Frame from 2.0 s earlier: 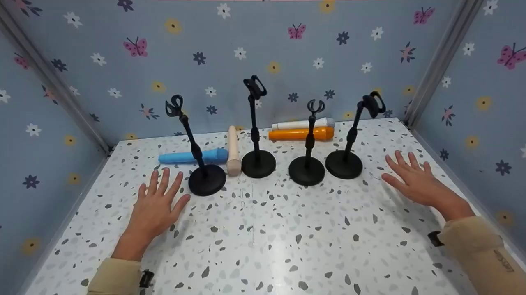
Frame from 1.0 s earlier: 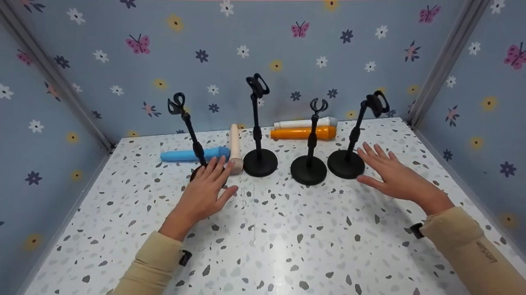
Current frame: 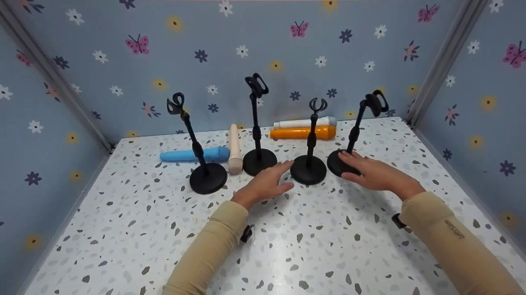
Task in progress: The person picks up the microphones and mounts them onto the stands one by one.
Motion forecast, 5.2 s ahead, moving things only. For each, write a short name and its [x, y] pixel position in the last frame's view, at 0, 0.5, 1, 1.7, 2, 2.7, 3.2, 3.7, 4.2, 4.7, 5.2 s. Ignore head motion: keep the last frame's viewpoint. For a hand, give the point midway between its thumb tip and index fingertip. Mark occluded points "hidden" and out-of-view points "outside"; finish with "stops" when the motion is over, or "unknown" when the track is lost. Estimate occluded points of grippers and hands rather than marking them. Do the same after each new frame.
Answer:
orange microphone: [304, 133] [304, 133] [304, 133] [304, 133] [304, 133] [304, 133] [304, 133] [302, 137] [298, 141] [297, 133] [306, 123]
left hand: [288, 168] [295, 162] [299, 164] [305, 156] [305, 159] stops
right hand: [334, 161] [317, 162] [313, 164] [314, 163] [313, 163] [311, 156] [304, 135] [307, 133] [307, 146] [304, 131] [309, 111]

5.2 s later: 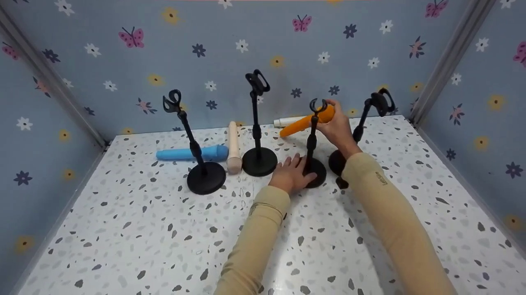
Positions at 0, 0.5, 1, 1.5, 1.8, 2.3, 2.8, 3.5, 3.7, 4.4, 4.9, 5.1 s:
orange microphone: [308, 122] [315, 123] [320, 129] [328, 134] [330, 134] [331, 139] [330, 140] [328, 141] stops
black microphone stand: [311, 147] [311, 148] [311, 149] [306, 157] [302, 162] [301, 163] [292, 167] [285, 169] stops
right hand: [311, 109] [306, 114] [308, 121] [314, 123] [315, 135] [316, 142] [313, 144] [308, 148] stops

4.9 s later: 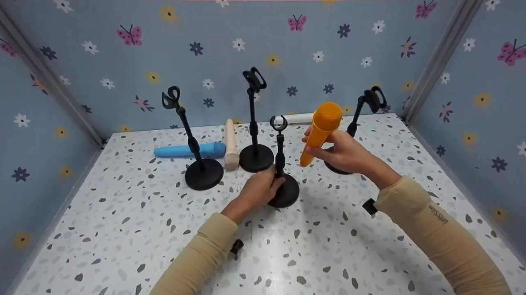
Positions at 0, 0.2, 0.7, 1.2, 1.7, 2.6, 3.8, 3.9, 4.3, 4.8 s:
orange microphone: [319, 134] [320, 133] [323, 128] [338, 103] [340, 92] [307, 100] [293, 98] [298, 91] [303, 92] [296, 126]
left hand: [277, 173] [277, 173] [277, 166] [279, 154] [280, 152] [285, 137] [285, 144] stops
right hand: [300, 142] [300, 141] [302, 135] [308, 108] [307, 96] [278, 109] [274, 110] [277, 103] [278, 101] [276, 128]

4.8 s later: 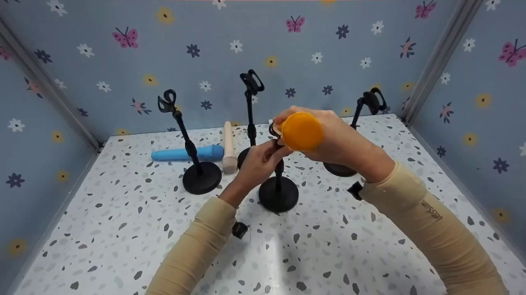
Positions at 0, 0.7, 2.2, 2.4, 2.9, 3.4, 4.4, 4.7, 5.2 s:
orange microphone: [294, 129] [296, 106] [295, 115] [306, 131] [317, 119] [295, 77] [321, 151] [319, 154] [326, 148]
left hand: [284, 147] [282, 130] [278, 128] [278, 128] [281, 128] [277, 130] [277, 124] [274, 120] [284, 134]
right hand: [274, 132] [272, 115] [271, 122] [276, 132] [284, 118] [271, 99] [289, 135] [289, 137] [292, 134]

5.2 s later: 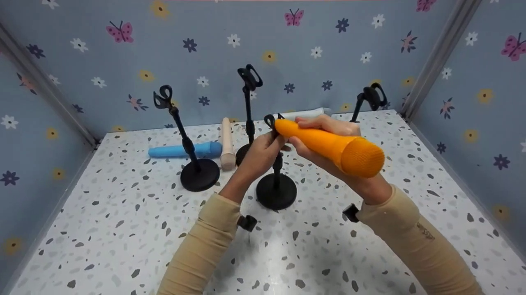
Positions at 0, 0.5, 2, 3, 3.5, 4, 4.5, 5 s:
orange microphone: [325, 145] [311, 128] [285, 138] [283, 131] stops
left hand: [283, 130] [286, 136] [278, 140] stops
right hand: [291, 130] [278, 124] [273, 135] [272, 128] [272, 129] [275, 132] [306, 131] [294, 163]

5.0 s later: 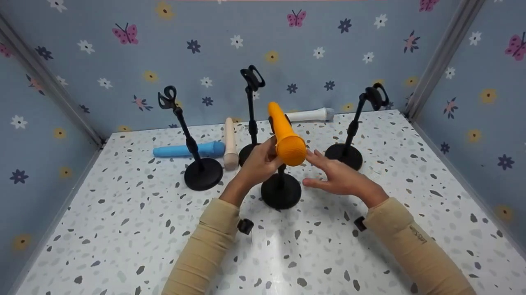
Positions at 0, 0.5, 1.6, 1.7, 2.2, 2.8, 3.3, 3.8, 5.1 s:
left hand: [282, 143] [283, 143] [282, 145] [282, 147] [281, 158] stops
right hand: [296, 163] [280, 177] [273, 182] stops

